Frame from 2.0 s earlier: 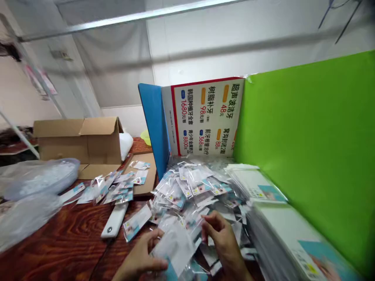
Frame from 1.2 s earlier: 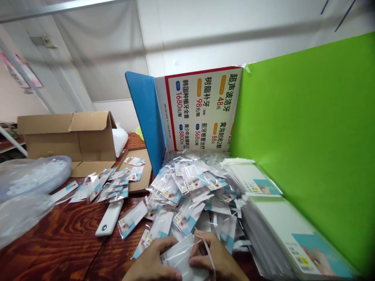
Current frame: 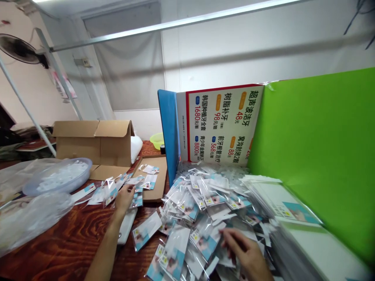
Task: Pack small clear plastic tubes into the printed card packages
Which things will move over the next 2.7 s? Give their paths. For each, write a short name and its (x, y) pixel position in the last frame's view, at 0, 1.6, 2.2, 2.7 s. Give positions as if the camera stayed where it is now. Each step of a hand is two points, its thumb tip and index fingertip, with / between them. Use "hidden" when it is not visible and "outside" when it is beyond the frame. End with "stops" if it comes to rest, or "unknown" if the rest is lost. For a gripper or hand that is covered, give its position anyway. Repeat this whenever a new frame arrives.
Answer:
white and teal card package: (134, 183) (164, 232) outside outside
left hand: (137, 186)/(136, 185) (165, 235)/(161, 221) outside/(212, 279) (211, 280)/outside
right hand: (224, 235)/(219, 236) outside (246, 269)/(244, 262) outside

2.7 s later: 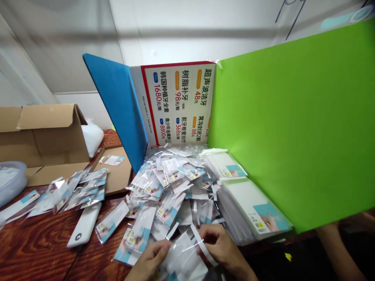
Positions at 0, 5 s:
left hand: (168, 243)/(175, 253) (184, 210)/(175, 194)
right hand: (194, 249)/(199, 249) (342, 190)/(322, 184)

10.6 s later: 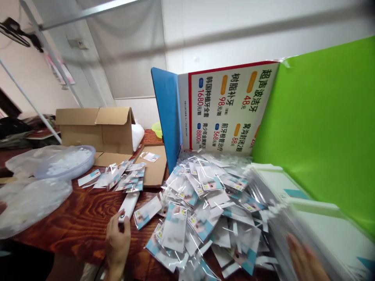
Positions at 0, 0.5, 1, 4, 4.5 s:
white and teal card package: (117, 173) (118, 175) (132, 234) (213, 182) (213, 182)
white and teal card package: hidden hidden (130, 204) (162, 243) outside
left hand: (127, 216)/(125, 210) (118, 179)/(121, 184) (124, 244)/(124, 229) (157, 250)/(159, 230) outside/(212, 277)

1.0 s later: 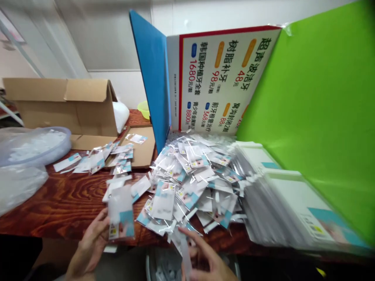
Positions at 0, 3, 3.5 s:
white and teal card package: (121, 213) (201, 160) (201, 160)
white and teal card package: (117, 187) (152, 217) (208, 253)
left hand: (114, 222)/(113, 209) (148, 224)/(149, 206) (200, 265)/(198, 238)
right hand: outside/(178, 235) outside/(189, 273) (247, 242)/(233, 244)

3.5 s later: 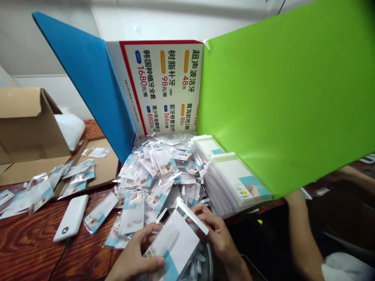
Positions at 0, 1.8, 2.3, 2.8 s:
white and teal card package: (173, 246) (131, 152) stops
white and teal card package: hidden (70, 171) (75, 170) (100, 201)
left hand: (163, 261)/(165, 235) (68, 195)/(74, 201) (80, 177)/(76, 177) (98, 206)/(98, 197)

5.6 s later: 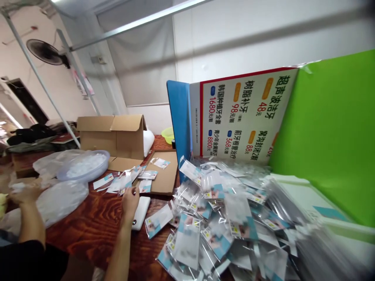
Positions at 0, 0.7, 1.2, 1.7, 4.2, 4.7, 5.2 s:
white and teal card package: (144, 186) (141, 207) outside outside (211, 190) stops
white and teal card package: (148, 175) (148, 175) (148, 175) (148, 175) (156, 180) (153, 179) (188, 258)
left hand: (139, 187)/(138, 189) (144, 201)/(139, 198) outside/(204, 255) outside/(223, 280) (158, 178)/(155, 181) (154, 174)/(151, 176) (182, 279)/(186, 240)

